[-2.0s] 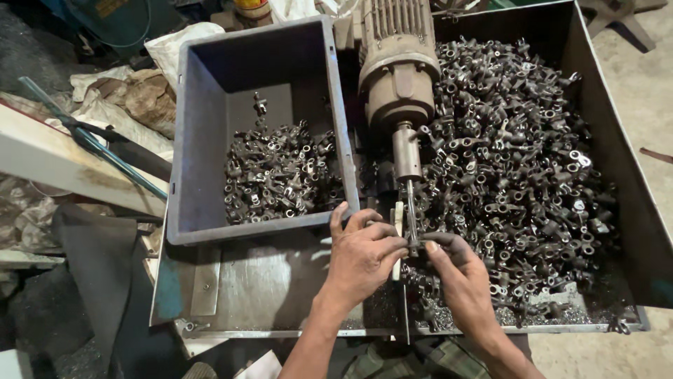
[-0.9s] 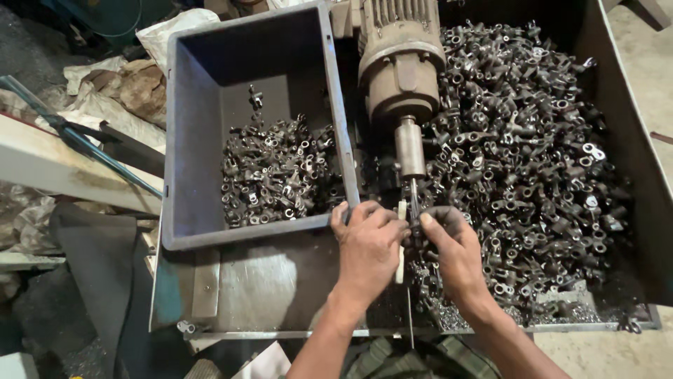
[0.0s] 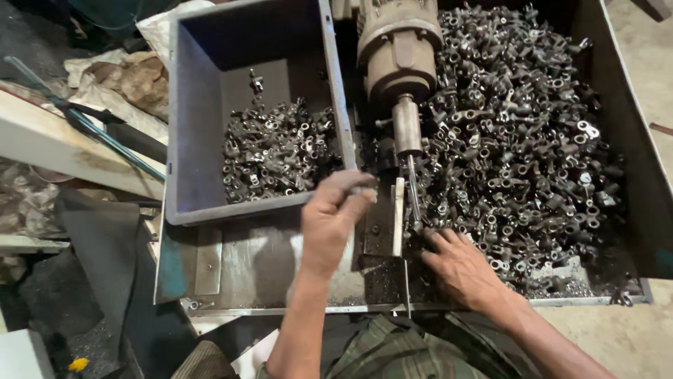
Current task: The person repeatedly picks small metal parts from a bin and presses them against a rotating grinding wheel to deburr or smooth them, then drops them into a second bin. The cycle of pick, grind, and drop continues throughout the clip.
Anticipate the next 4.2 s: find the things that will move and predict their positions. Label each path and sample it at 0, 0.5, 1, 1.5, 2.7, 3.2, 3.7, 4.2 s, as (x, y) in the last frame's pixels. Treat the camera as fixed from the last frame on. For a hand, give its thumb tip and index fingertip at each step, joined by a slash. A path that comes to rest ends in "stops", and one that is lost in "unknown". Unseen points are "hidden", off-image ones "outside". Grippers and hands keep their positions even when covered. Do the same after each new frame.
small metal rocker arm: hidden (415, 225) (413, 215) (414, 211) (385, 199) hidden hidden hidden
small metal rocker arm: hidden hidden hidden hidden hidden (440, 257) (416, 221) (412, 213)
left hand: (366, 196)/(366, 182) (408, 234)/(405, 223) (404, 224)/(406, 216) (402, 219)/(405, 211) (374, 212)/(374, 201) (400, 211)/(393, 198) (405, 229)/(403, 219) (403, 224)/(404, 217)
right hand: (442, 274)/(422, 253) (430, 230)/(425, 212) (427, 220)/(424, 208) (427, 206)/(423, 206) (429, 277)/(435, 267) (429, 268)/(434, 256) (431, 224)/(427, 211) (422, 210)/(418, 209)

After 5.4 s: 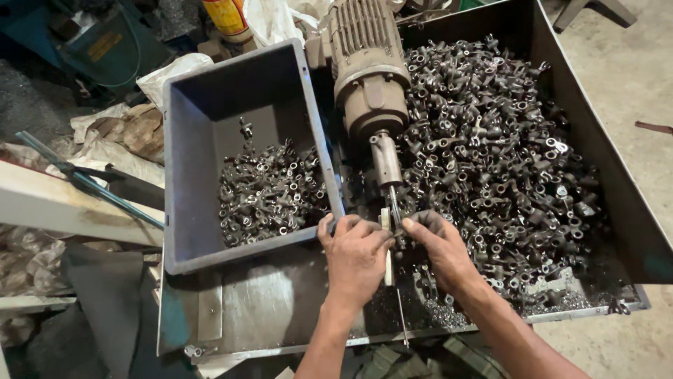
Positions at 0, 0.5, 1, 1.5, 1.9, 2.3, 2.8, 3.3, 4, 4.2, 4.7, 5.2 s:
small metal rocker arm: (400, 233) (404, 254) hidden hidden hidden hidden hidden hidden hidden hidden hidden hidden
small metal rocker arm: hidden hidden (426, 259) (424, 258) (412, 259) (410, 256) (409, 255) (399, 258) (406, 254) (408, 251) (410, 251) (404, 241)
left hand: (387, 241)/(390, 238) (394, 258)/(393, 256) (349, 225)/(347, 213) (413, 280)/(390, 232) (409, 284)/(394, 239) (402, 275)/(395, 249) (403, 271)/(395, 245) (387, 270)/(385, 247) (393, 255)/(389, 238) (395, 252)/(389, 235) (395, 254)/(393, 237) (390, 247)/(393, 238)
right hand: (409, 222)/(406, 226) (413, 239)/(412, 246) (424, 278)/(443, 273) (430, 255)/(430, 249) (433, 252)/(427, 248) (432, 244)/(427, 247) (421, 251)/(420, 242) (409, 263)/(411, 250) (412, 261)/(417, 246) (413, 259)/(420, 243) (416, 258)/(421, 243) (413, 245)/(416, 233)

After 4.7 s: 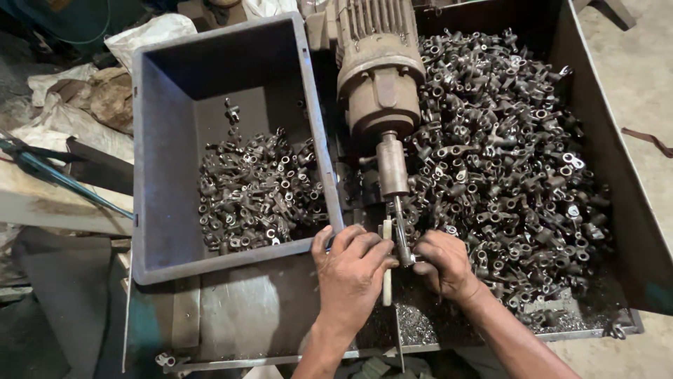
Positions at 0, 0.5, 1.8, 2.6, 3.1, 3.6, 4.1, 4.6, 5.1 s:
small metal rocker arm: (407, 259) (401, 247) hidden hidden hidden hidden hidden hidden hidden
small metal rocker arm: hidden hidden hidden (407, 267) (407, 266) (405, 269) (405, 261) (401, 252) (392, 246)
left hand: (391, 262)/(390, 245) (387, 254)/(391, 245) (362, 243)/(354, 223) (400, 284)/(394, 271) (396, 282)/(393, 264) (393, 280)/(392, 267) (393, 272)/(393, 255) (388, 265)/(387, 248) (381, 259)/(381, 246)
right hand: (412, 266)/(419, 250) (409, 251)/(413, 238) (481, 263)/(453, 241) (431, 269)/(426, 257) (425, 268)/(426, 258) (427, 272)/(427, 268) (426, 263)/(426, 259) (421, 255)/(420, 247) (410, 250)/(409, 243)

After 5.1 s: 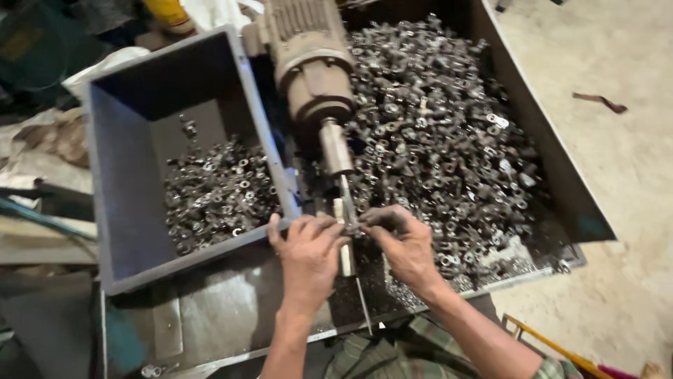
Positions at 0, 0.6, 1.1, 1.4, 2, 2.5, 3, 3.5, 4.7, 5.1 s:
small metal rocker arm: (353, 227) (359, 254) hidden hidden hidden hidden hidden hidden hidden hidden
small metal rocker arm: hidden hidden hidden (385, 247) (362, 229) (361, 232) (360, 229) (351, 218) hidden hidden
left hand: (344, 240)/(342, 228) (345, 264)/(346, 253) (333, 242)/(323, 223) (358, 257)/(347, 234) (352, 240)/(352, 232) (347, 240)/(347, 231) (345, 239)/(346, 228) (341, 228)/(342, 222) (354, 252)/(346, 233) (354, 247)/(352, 238)
right hand: (372, 229)/(370, 222) (401, 254)/(399, 230) (434, 278)/(416, 256) (409, 246)/(400, 234) (379, 230)/(374, 215) (371, 230)/(371, 217) (371, 229)/(371, 217) (365, 219)/(364, 204) (385, 247)/(379, 244) (376, 229)/(372, 225)

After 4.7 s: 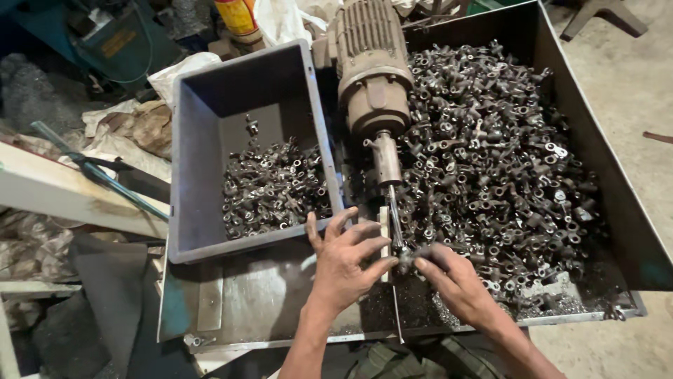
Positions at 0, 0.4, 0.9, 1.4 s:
small metal rocker arm: (407, 260) (404, 248) (400, 241) (397, 234)
left hand: (394, 263)/(388, 243) (394, 258)/(393, 249) (389, 247)/(387, 238) (387, 244)/(386, 234)
right hand: (424, 263)/(418, 259) (417, 244)/(414, 239) (412, 241)/(412, 231) (409, 234)/(408, 223)

